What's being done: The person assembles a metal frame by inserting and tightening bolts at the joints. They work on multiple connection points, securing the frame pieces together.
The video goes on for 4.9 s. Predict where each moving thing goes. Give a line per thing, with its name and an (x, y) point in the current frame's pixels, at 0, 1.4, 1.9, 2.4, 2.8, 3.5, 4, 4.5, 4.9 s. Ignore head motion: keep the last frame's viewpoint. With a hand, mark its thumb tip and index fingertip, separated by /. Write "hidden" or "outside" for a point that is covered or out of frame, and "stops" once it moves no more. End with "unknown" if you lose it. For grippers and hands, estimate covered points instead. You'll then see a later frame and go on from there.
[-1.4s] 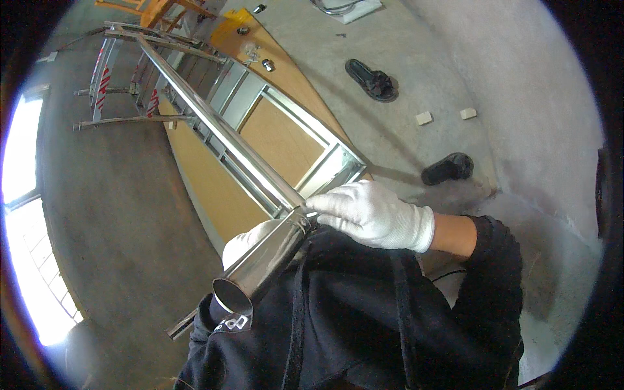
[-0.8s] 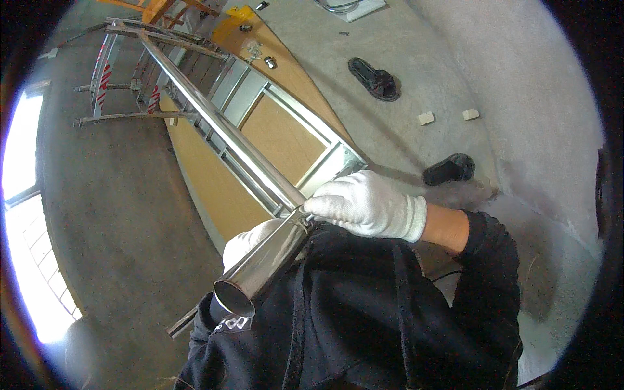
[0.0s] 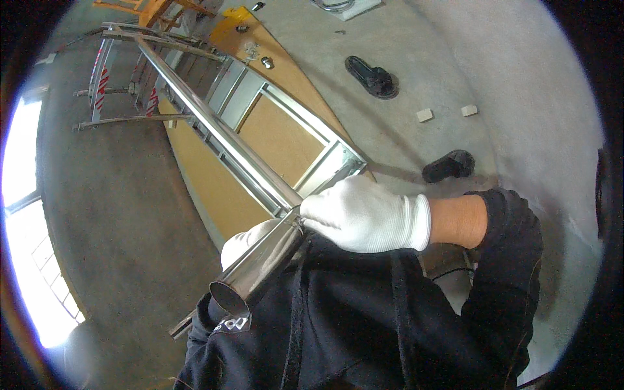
left hand: (285, 241)/(286, 231) (284, 242)/(283, 231) (284, 242)/(282, 233) (280, 237)/(285, 232) (289, 241)/(287, 229) (277, 248)/(279, 226) (290, 248)/(280, 230) (282, 248)/(280, 231) (286, 261)/(277, 235)
right hand: (312, 223)/(313, 215) (316, 221)/(304, 208) (315, 225)/(313, 214) (302, 223)/(315, 230) (299, 223)/(309, 239) (318, 216)/(311, 203) (318, 218)/(310, 206) (309, 225)/(313, 217) (292, 224)/(293, 245)

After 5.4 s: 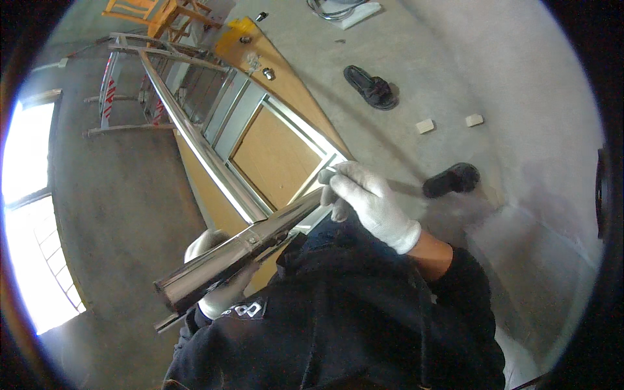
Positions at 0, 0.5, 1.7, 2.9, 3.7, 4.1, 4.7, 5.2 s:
small metal wrench: (331, 171) (337, 185) (296, 220) (310, 220) (297, 209) (287, 222) (304, 213) (296, 210)
left hand: (247, 260)/(230, 239) (262, 250)/(258, 217) (256, 161)/(276, 146) (264, 172)/(279, 156) (262, 185)/(269, 165) (254, 167)/(278, 161) (251, 171)/(259, 159) (250, 168)/(261, 157)
right hand: (336, 176)/(323, 183) (336, 195)/(331, 187) (297, 224)/(304, 227) (316, 230)/(315, 216) (309, 211)/(303, 212) (299, 222)/(280, 223) (311, 218)/(311, 213) (310, 214)/(303, 214)

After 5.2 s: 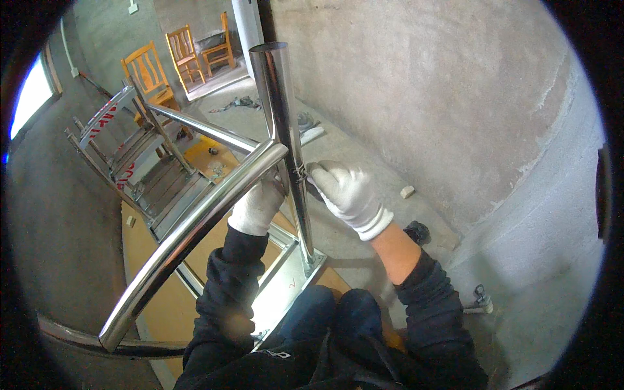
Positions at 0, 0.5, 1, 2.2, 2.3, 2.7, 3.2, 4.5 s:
left hand: (256, 159)/(267, 153) (258, 159)/(264, 153) (262, 162)/(280, 158) (261, 170)/(273, 157) (262, 171)/(273, 159) (267, 173)/(270, 158) (265, 176)/(267, 162) (261, 165)/(270, 155)
right hand: (316, 178)/(313, 169) (320, 178)/(318, 170) (310, 178)/(298, 184) (324, 178)/(312, 165) (326, 178)/(314, 165) (320, 181)/(312, 169) (321, 182)/(314, 172) (303, 177)/(311, 171)

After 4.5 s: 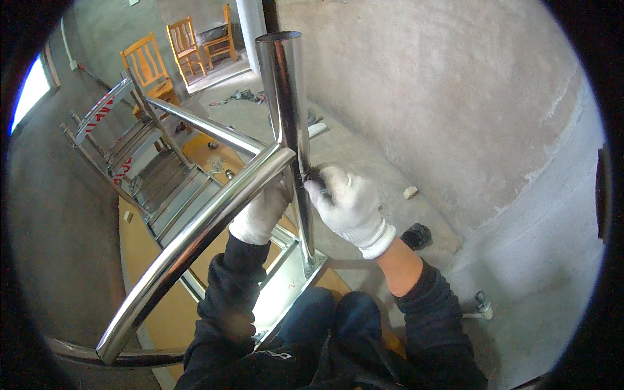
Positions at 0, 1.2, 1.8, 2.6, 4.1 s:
small metal wrench: (314, 181) (322, 183) (323, 184) (334, 182) (311, 177)
left hand: (263, 167)/(272, 156) (254, 168)/(268, 157) (259, 169)/(266, 158) (303, 190)/(290, 170) (312, 180)/(287, 157)
right hand: (309, 182)/(317, 175) (307, 181)/(314, 177) (307, 182)/(313, 178) (333, 190)/(330, 183) (319, 184)/(319, 179)

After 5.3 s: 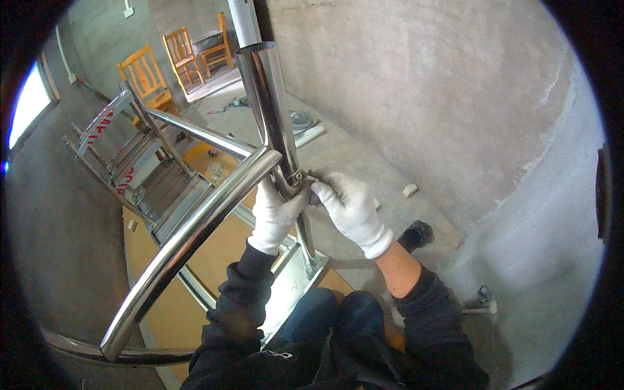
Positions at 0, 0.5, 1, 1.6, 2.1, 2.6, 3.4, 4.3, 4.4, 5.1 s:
small metal wrench: (311, 178) (306, 179) (302, 177) (299, 180) (300, 179) (301, 180) (300, 180) (297, 180) (300, 181) (321, 193)
left hand: (307, 186)/(280, 162) (308, 189)/(277, 157) (308, 188)/(276, 158) (304, 193)/(269, 157) (299, 192)/(262, 154) (300, 195)/(262, 155) (304, 199)/(273, 163) (299, 200)/(266, 157) (299, 201)/(265, 157) (299, 194)/(270, 160)
right hand: (314, 186)/(312, 181) (316, 183)/(312, 173) (313, 183)/(309, 174) (313, 184)/(312, 176) (314, 183)/(314, 175) (315, 184)/(312, 175) (305, 183)/(311, 184) (305, 193)/(312, 190) (301, 190)/(306, 188) (319, 200)/(313, 197)

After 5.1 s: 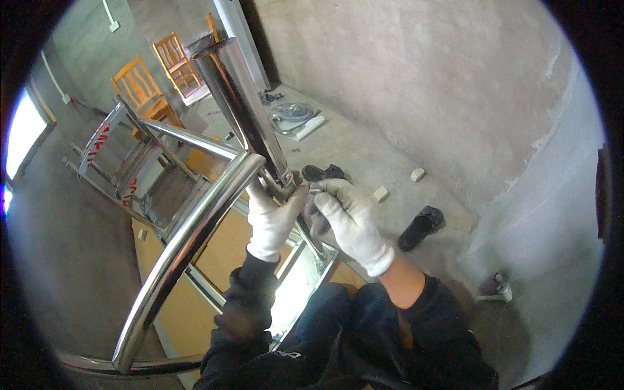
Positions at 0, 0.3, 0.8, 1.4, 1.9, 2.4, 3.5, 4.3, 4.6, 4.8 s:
small metal wrench: (315, 191) (299, 180) (290, 179) (287, 179) (285, 180) hidden (291, 176) (286, 180) (293, 179) (303, 177)
left hand: (296, 192)/(262, 160) (296, 186)/(254, 160) (295, 188)/(249, 161) (294, 187)/(245, 161) (292, 187)/(248, 163) (269, 187)/(267, 169) (298, 180)/(252, 154) (298, 189)/(251, 158) (288, 186)/(255, 155) (295, 185)/(248, 156)
right hand: (313, 200)/(308, 196) (307, 186)/(305, 175) (303, 185)/(300, 173) (307, 183)/(302, 172) (290, 189)/(296, 187) (294, 174)/(276, 178) (304, 185)/(307, 178) (291, 177)/(286, 189) (303, 181)/(287, 192) (305, 188)/(305, 188)

